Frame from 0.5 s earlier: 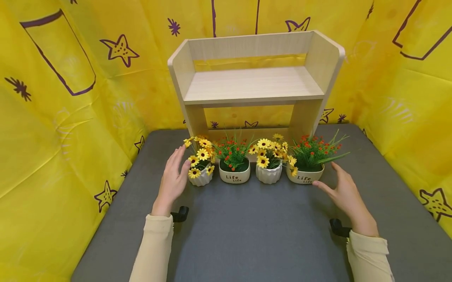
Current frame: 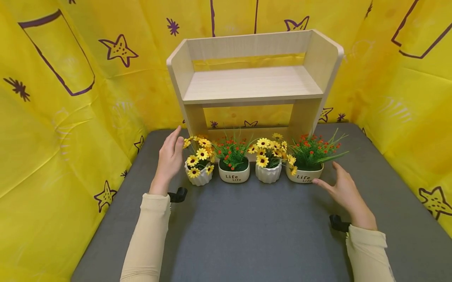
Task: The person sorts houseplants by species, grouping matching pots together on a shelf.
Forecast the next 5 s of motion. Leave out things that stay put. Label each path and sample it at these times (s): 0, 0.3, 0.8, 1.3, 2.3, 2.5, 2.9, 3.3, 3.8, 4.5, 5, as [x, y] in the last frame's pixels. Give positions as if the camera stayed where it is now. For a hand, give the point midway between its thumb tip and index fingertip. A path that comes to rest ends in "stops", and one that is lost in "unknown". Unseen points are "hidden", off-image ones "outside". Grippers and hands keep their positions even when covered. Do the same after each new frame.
orange-flowered plant in oval Life pot: [308, 161] [308, 161] [308, 161] [308, 161] [308, 161] [308, 161] [307, 161] [308, 162] [316, 155] [317, 131] [289, 89]
left hand: [179, 131] [177, 124] [173, 115] [174, 109] [181, 105] stops
right hand: [324, 171] [321, 171] [315, 169] [313, 168] [312, 170] [311, 170] [312, 169] [312, 170] [319, 165] [322, 139] [294, 100]

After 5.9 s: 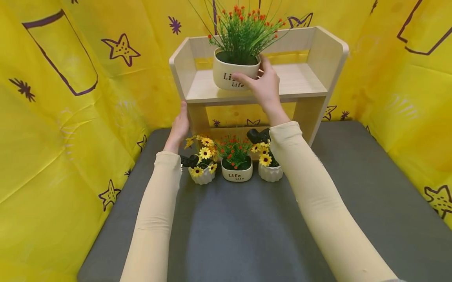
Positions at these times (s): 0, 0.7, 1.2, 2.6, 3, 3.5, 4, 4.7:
orange-flowered plant in oval Life pot: [238, 54] [222, 60] stops
right hand: [242, 60] [225, 65] [222, 65] [234, 68] [238, 80] [238, 111] [239, 148] [241, 169]

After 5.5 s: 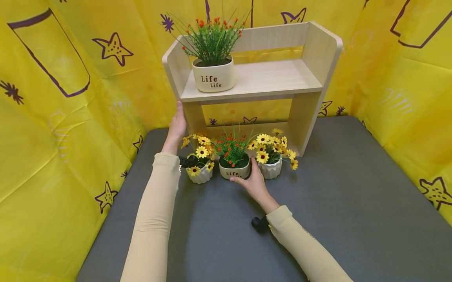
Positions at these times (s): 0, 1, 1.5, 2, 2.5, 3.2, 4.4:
orange-flowered plant in oval Life pot: [234, 158] [234, 159] [233, 159] [233, 159] [233, 150] [243, 129] [286, 60]
right hand: [240, 167] [238, 163] [238, 163] [236, 164] [238, 155] [249, 135] [288, 69]

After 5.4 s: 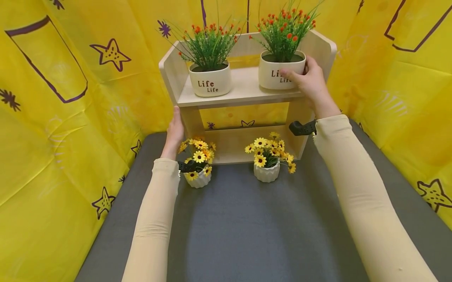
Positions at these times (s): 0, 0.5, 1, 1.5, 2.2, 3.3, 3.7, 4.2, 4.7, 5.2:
right hand: [287, 59] [287, 60] [286, 61] [285, 62] [288, 60] [259, 103] [232, 141] [219, 166] [208, 173] [201, 173]

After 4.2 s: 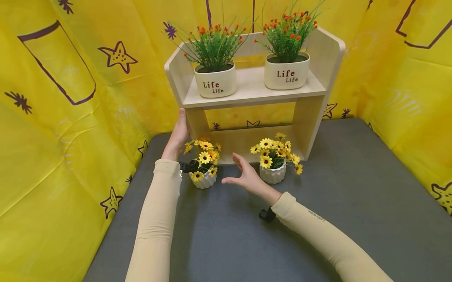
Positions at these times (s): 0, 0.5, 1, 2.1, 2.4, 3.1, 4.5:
yellow daisies in white ribbed pot: [203, 165] [203, 165] [203, 165] [204, 164] [209, 164] [223, 147] [233, 142]
right hand: [225, 166] [214, 174] [206, 173] [199, 175] [206, 175] [219, 157] [228, 152]

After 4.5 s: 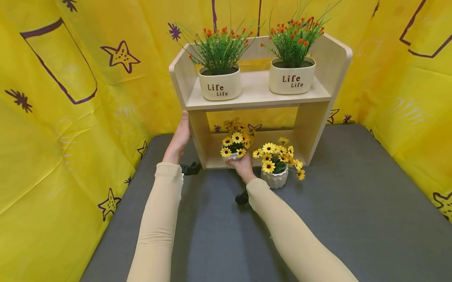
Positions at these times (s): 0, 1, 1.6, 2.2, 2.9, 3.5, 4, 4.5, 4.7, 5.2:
yellow daisies in white ribbed pot: [276, 164] [276, 164] [276, 164] [276, 164] [276, 164] [276, 164] [277, 164] [277, 164] [277, 163] [281, 150]
right hand: [230, 155] [229, 153] [232, 162] [242, 177] [280, 186] [277, 176] [275, 174] [275, 175] [275, 173] [278, 159]

